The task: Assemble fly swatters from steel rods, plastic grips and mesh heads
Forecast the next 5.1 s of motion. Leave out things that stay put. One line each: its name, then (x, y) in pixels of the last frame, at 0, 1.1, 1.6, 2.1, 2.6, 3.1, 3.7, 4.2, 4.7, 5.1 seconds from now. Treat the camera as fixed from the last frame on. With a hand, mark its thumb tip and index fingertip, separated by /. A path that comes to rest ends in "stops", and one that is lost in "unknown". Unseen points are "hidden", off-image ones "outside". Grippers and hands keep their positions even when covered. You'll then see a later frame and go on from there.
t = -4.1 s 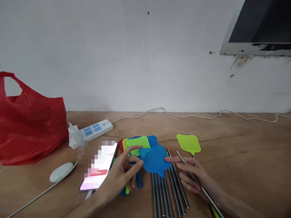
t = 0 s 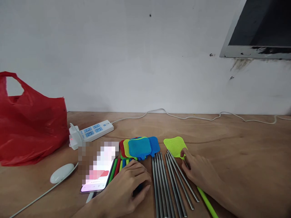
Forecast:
lime green mesh swatter head: (176, 146) (183, 135) (187, 137) (200, 141) (195, 142) (197, 145) (192, 152) (198, 155) (206, 140) (199, 154)
steel rod: (188, 166) (188, 166) (182, 160) (179, 158) (174, 162) (172, 167) (166, 178) (167, 178) (171, 171) (166, 176)
lime green plastic grip: (207, 202) (195, 200) (177, 194) (161, 178) (154, 184) (153, 187) (152, 193) (150, 193) (148, 195) (148, 191)
left hand: (148, 185)/(152, 190) (150, 193)/(158, 190) (150, 194)/(158, 191) (151, 183)/(151, 195) (150, 189)/(145, 196) (152, 192)/(145, 198) (157, 195)/(152, 198) (155, 190)/(152, 195) (153, 191)/(148, 197) (157, 188)/(155, 192)
right hand: (186, 161)/(182, 158) (182, 149)/(186, 149) (184, 149)/(181, 151) (185, 150)/(182, 151) (183, 152)/(177, 153) (181, 156)/(179, 157) (175, 166)/(170, 165) (177, 166)/(174, 168) (186, 155)/(184, 157) (177, 165)/(172, 168)

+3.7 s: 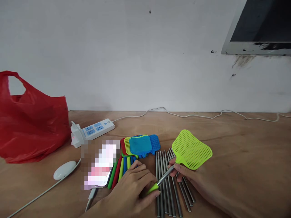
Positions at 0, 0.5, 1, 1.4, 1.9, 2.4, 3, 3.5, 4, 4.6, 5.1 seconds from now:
lime green mesh swatter head: (192, 150) (198, 152) (206, 137) (199, 151) (198, 144) (199, 146) (198, 145) (182, 155) (186, 158) (180, 155) (183, 147)
steel rod: (166, 175) (168, 175) (171, 169) (166, 174) (173, 165) (173, 167) (172, 165) (158, 178) (162, 180) (152, 188) (160, 179)
lime green plastic grip: (152, 190) (151, 189) (149, 191) (148, 187) (153, 184) (151, 185) (150, 184) (127, 216) (137, 216) (134, 208) (133, 208)
left hand: (158, 192)/(153, 194) (156, 186)/(152, 192) (153, 188)/(148, 193) (157, 185)/(155, 189) (158, 186)/(156, 190) (155, 186)/(153, 192) (154, 182)/(149, 191) (167, 174)/(161, 188) (178, 175)/(166, 191) (170, 169)/(162, 185) (168, 179)/(154, 205)
right hand: (175, 163)/(170, 162) (177, 164)/(174, 165) (187, 152)/(184, 154) (177, 163)/(172, 166) (184, 151)/(179, 157) (188, 148)/(181, 155) (201, 140)/(200, 143) (186, 150)/(185, 160) (190, 151)/(186, 152) (182, 147)/(179, 152) (188, 139)/(188, 144)

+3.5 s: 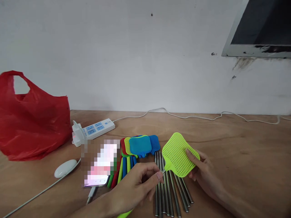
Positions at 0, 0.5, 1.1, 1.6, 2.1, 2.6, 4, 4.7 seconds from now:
lime green mesh swatter head: (181, 155) (184, 158) (178, 155) (181, 148) (178, 141) (158, 141) (157, 144) (157, 144)
steel rod: (157, 177) (161, 179) (151, 187) (159, 179) (151, 167) (152, 178) (142, 154) (180, 132)
lime green plastic grip: (126, 214) (135, 214) (133, 206) (132, 206) (130, 206) (135, 205) (159, 186) (182, 158)
left hand: (165, 173)/(160, 187) (176, 174)/(164, 191) (168, 169)/(161, 184) (166, 179)/(152, 204) (157, 166)/(151, 182) (159, 165)/(156, 186) (140, 145)/(144, 145) (139, 149)/(145, 136)
right hand: (185, 150)/(184, 160) (188, 152)/(185, 153) (181, 148)/(178, 153) (186, 140)/(187, 145) (182, 143)/(180, 145) (165, 136)/(166, 141) (165, 175)/(162, 182) (177, 155)/(175, 151)

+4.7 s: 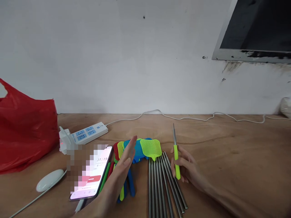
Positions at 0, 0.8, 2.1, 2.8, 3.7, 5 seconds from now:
steel rod: (175, 135) (182, 150) (162, 172) (163, 182) (165, 181) (160, 195)
lime green plastic grip: (177, 162) (170, 176) (139, 184) (141, 193) hidden (137, 203)
left hand: (132, 155)/(138, 141) (143, 184)/(146, 193) (147, 185)/(146, 189) (152, 194)/(149, 203) (157, 190)/(146, 212) (143, 203)/(136, 209)
right hand: (172, 159)/(170, 155) (179, 147)/(176, 154) (168, 163)/(171, 172) (167, 172)/(179, 191) (174, 165)/(189, 187) (177, 197)/(183, 213)

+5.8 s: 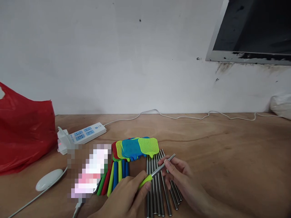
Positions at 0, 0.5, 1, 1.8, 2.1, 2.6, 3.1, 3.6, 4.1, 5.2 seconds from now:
steel rod: (162, 166) (181, 151) (176, 156) (177, 174) (171, 178) stops
lime green plastic grip: (145, 182) (139, 193) (138, 178) (129, 189) stops
steel rod: (148, 197) (148, 197) (148, 197) (148, 197) (145, 186) (138, 191) (136, 193) (140, 186) (146, 184) (183, 181)
lime green plastic grip: (120, 171) (120, 171) (120, 171) (120, 171) (120, 171) (120, 171) (120, 171) (120, 171) (120, 171) (119, 180)
left hand: (149, 184)/(148, 192) (145, 177)/(136, 203) (140, 168)/(142, 154) (139, 176)/(139, 179) (145, 198)/(153, 185) (143, 191)/(146, 193) (142, 192)/(141, 195) (137, 195)/(134, 200) (142, 189)/(131, 199) (124, 166)/(118, 171)
right hand: (165, 160)/(159, 166) (185, 139)/(183, 144) (178, 140)/(176, 146) (168, 150)/(167, 147) (169, 150)/(166, 154) (171, 150)/(168, 159) (171, 152)/(168, 160) (170, 153)/(168, 161) (167, 156)/(159, 159) (175, 146)/(174, 152)

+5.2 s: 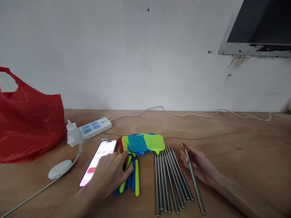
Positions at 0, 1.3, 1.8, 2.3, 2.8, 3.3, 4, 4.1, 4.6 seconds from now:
lime green mesh swatter head: (154, 142) (154, 142) (154, 142) (154, 142) (156, 144) (157, 144) (159, 151) stops
steel rod: (194, 179) (165, 159) (166, 165) (155, 150) stops
lime green plastic grip: (126, 174) (141, 175) (143, 181) (138, 170) stops
left hand: (130, 161)/(124, 165) (147, 175)/(143, 182) (149, 182)/(143, 190) (145, 168)/(137, 179) stops
right hand: (182, 143)/(181, 149) (179, 148)/(172, 151) (174, 159)/(166, 164) (172, 162)/(161, 153) (173, 165)/(162, 153) (171, 161)/(162, 146) (169, 163)/(164, 144) (167, 164)/(163, 141) (165, 166)/(167, 140)

